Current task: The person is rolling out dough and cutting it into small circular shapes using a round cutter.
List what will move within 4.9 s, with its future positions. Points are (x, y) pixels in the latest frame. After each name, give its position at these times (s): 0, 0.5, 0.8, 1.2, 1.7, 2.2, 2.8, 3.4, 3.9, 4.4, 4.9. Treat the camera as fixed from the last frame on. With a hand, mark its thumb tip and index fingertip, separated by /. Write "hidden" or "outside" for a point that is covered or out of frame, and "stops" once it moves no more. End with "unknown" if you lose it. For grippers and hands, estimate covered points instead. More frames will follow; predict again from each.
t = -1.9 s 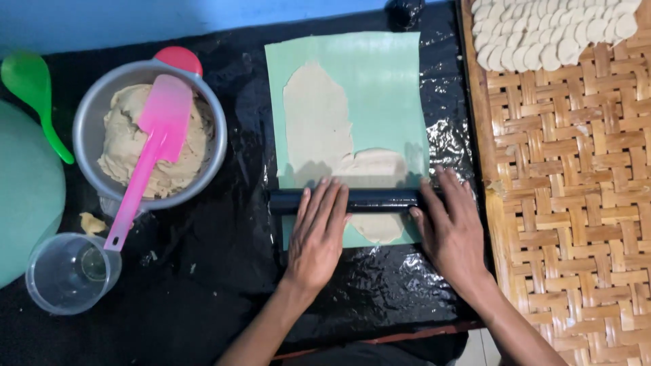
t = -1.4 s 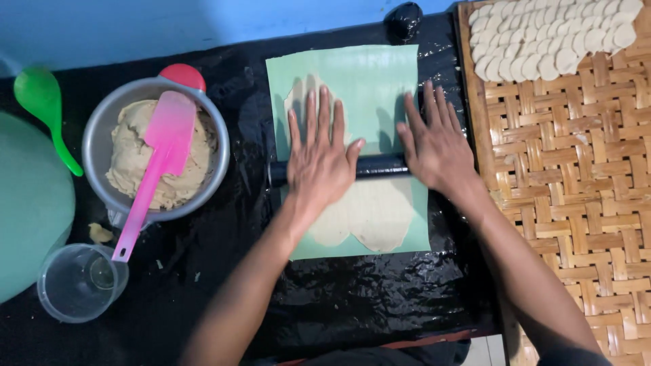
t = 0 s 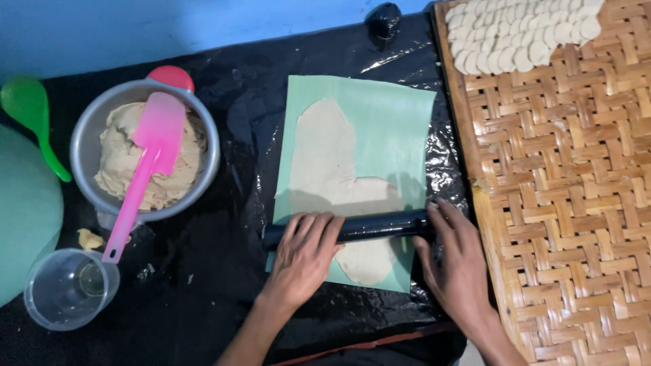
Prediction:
black rolling pin: (361, 227) (361, 177) (363, 188) (365, 189) (361, 152) (367, 146) (365, 193) (364, 166) (361, 172) (356, 123) (363, 127)
left hand: (342, 246)/(339, 216) (354, 149)/(333, 108) (364, 184)/(335, 132) (353, 202)/(338, 163) (362, 117)/(332, 76) (356, 167)/(346, 133) (350, 211)/(342, 171) (359, 154)/(332, 106) (327, 189)/(324, 168) (338, 120)/(319, 89) (337, 124)/(307, 94)
right hand: (417, 240)/(432, 206) (401, 147)/(409, 115) (400, 169)/(416, 132) (395, 201)/(416, 162) (396, 112)/(417, 72) (447, 63)/(444, 53) (395, 200)/(407, 165) (392, 149)/(412, 107) (387, 175)/(414, 133) (378, 81)/(394, 57) (384, 102)/(393, 62)

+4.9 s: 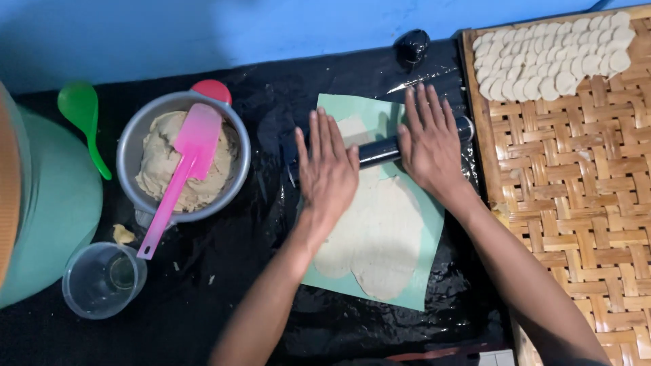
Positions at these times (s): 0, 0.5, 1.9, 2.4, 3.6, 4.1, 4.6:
black rolling pin: (379, 150) (388, 157) (408, 192) (399, 154) (329, 154) stops
pink spatula: (185, 168) (185, 168) (185, 168) (185, 168) (200, 154) (193, 151) (217, 133)
grey bowl of dough: (183, 157) (183, 157) (183, 157) (183, 157) (183, 157) (195, 145) (194, 146)
left hand: (355, 147)/(328, 118) (361, 149)/(334, 119) (379, 192)/(354, 153) (376, 156)/(357, 134) (203, 175)/(180, 166) (171, 162)/(176, 170) (198, 128)/(197, 129)
right hand: (401, 128)/(411, 92) (400, 136)/(412, 102) (412, 204)/(431, 167) (412, 114)/(426, 80) (283, 133)/(284, 107) (259, 149)/(266, 116) (258, 150)/(261, 111)

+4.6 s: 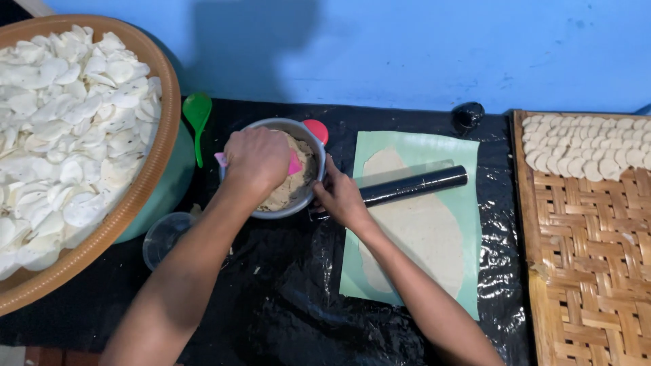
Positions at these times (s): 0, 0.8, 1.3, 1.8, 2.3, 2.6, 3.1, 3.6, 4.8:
pink spatula: (288, 163) (285, 181) (287, 187) (270, 192) (285, 205) (350, 238) (412, 258) (391, 250) (376, 245)
small lump of dough: hidden hidden hidden (301, 178) (328, 179) (424, 224) (510, 272) (488, 268) (473, 278)
grey bowl of dough: (273, 169) (267, 170) (269, 174) (270, 176) (265, 184) stops
left hand: (274, 155)/(272, 156) (289, 182)/(276, 182) (287, 190)/(277, 188) (269, 196)/(256, 194) (280, 213)/(270, 221) (344, 247)/(336, 246) (387, 264)/(421, 249) (371, 256)/(407, 249) (360, 271)/(388, 244)
right hand: (315, 184)/(325, 151) (314, 184)/(324, 154) (315, 185)/(321, 153) (321, 189)/(326, 166) (441, 303)/(448, 270) (441, 331)/(475, 304) (444, 324)/(477, 296) (441, 321)/(466, 294) (442, 319)/(453, 295)

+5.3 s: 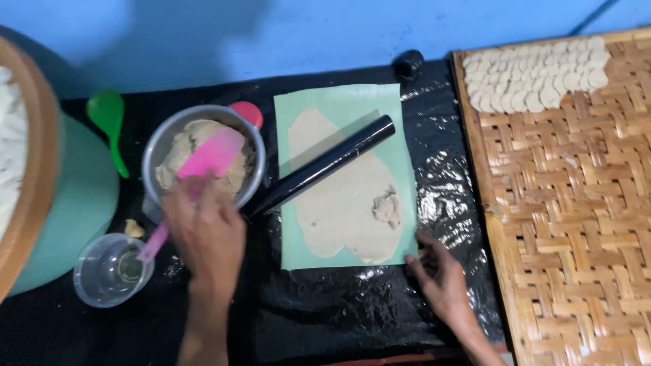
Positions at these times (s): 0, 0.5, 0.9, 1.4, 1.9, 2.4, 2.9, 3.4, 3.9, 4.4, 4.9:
black rolling pin: (319, 168) (334, 179) (368, 230) (372, 213) (373, 198) (364, 214) (370, 240) (372, 261) (379, 231) (383, 213) (381, 252)
left hand: (219, 193)/(207, 170) (321, 203)/(311, 173) (334, 244)/(354, 214) (371, 222)/(350, 176) (362, 161)/(344, 134) (375, 235)/(370, 201) (378, 268)/(375, 224) (372, 278)/(372, 244) (383, 253)/(371, 210) (388, 190)/(366, 150) (380, 274)/(371, 230)
right hand: (409, 259)/(418, 235) (405, 281)/(416, 256) (444, 241)/(453, 219) (417, 208)/(434, 177) (424, 141)/(443, 116) (430, 196)/(432, 183) (414, 260)/(439, 225) (434, 283)/(444, 256) (423, 235)/(434, 200) (422, 177)/(440, 145) (416, 276)/(442, 239)

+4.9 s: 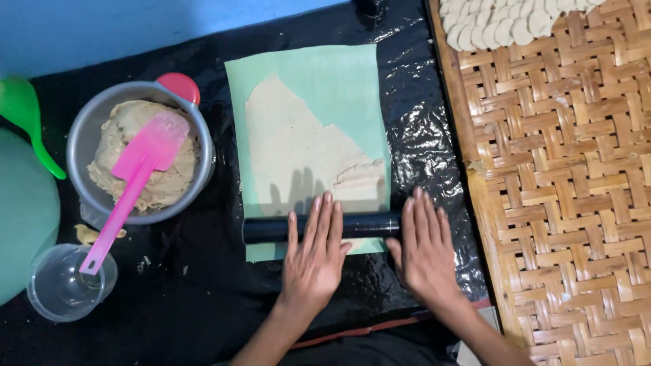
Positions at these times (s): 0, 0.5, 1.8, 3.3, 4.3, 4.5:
black rolling pin: (344, 226) (345, 253) (341, 169) (330, 139) (335, 186) (332, 191)
left hand: (349, 245)/(333, 203) (334, 270)/(337, 250) (345, 150)/(317, 109) (326, 95)/(291, 55) (339, 203)/(323, 170) (336, 208)/(322, 179)
right hand: (388, 240)/(412, 199) (403, 273)/(409, 251) (383, 140)/(396, 98) (365, 80)/(379, 39) (377, 122)/(367, 77) (387, 144)/(389, 104)

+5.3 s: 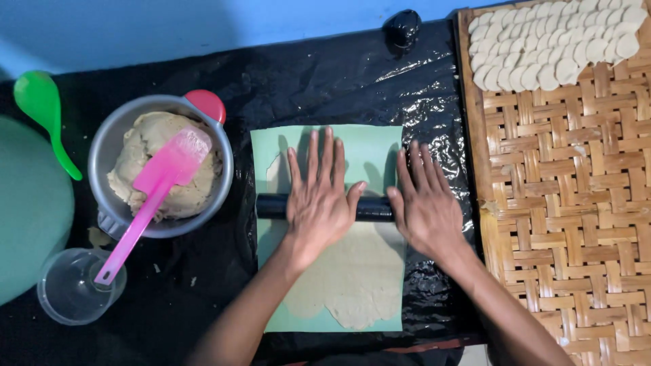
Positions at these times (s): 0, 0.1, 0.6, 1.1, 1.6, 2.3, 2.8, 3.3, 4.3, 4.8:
black rolling pin: (354, 208) (356, 199) (354, 181) (355, 175) (343, 202) (345, 151) (346, 159) (345, 154) (348, 164) (352, 174)
left hand: (362, 181)/(337, 139) (366, 168)/(337, 124) (360, 122)/(338, 87) (355, 190)/(345, 156) (347, 220)/(337, 188) (348, 117)/(326, 87) (351, 176)/(341, 146) (350, 171)/(339, 142) (350, 184)/(342, 151) (362, 164)/(347, 118)
right hand: (391, 187)/(406, 149) (393, 170)/(407, 130) (406, 111)/(423, 81) (457, 111)/(444, 104) (400, 207)/(405, 181) (415, 96)/(422, 75) (406, 162)/(404, 148) (387, 179)/(392, 170) (422, 205)/(413, 185) (406, 153)/(419, 114)

